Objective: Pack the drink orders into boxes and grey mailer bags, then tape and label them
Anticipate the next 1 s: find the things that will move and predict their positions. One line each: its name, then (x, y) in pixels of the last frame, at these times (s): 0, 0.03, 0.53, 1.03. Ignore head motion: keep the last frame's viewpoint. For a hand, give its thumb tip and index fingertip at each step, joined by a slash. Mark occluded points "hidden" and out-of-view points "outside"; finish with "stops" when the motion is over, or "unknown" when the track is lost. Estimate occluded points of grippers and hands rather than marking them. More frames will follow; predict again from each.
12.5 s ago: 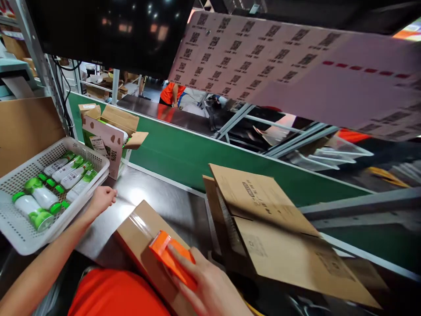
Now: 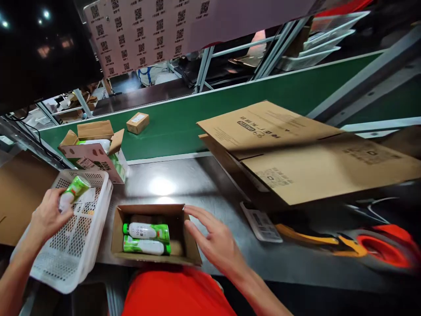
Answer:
white and green drink bottle: (72, 194) (78, 199) (150, 218) (146, 219)
left hand: (71, 205)/(68, 193) (75, 209)/(75, 196) (135, 221)/(139, 215) (166, 245)/(177, 237)

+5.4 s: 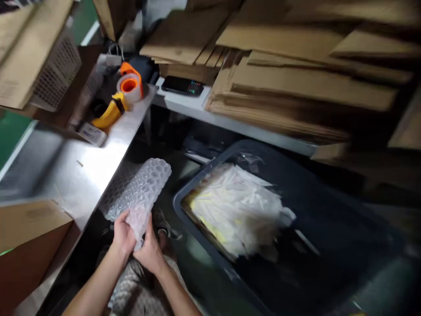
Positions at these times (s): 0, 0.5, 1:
clear bubble wrap sheet: (137, 195) (125, 217) (104, 253)

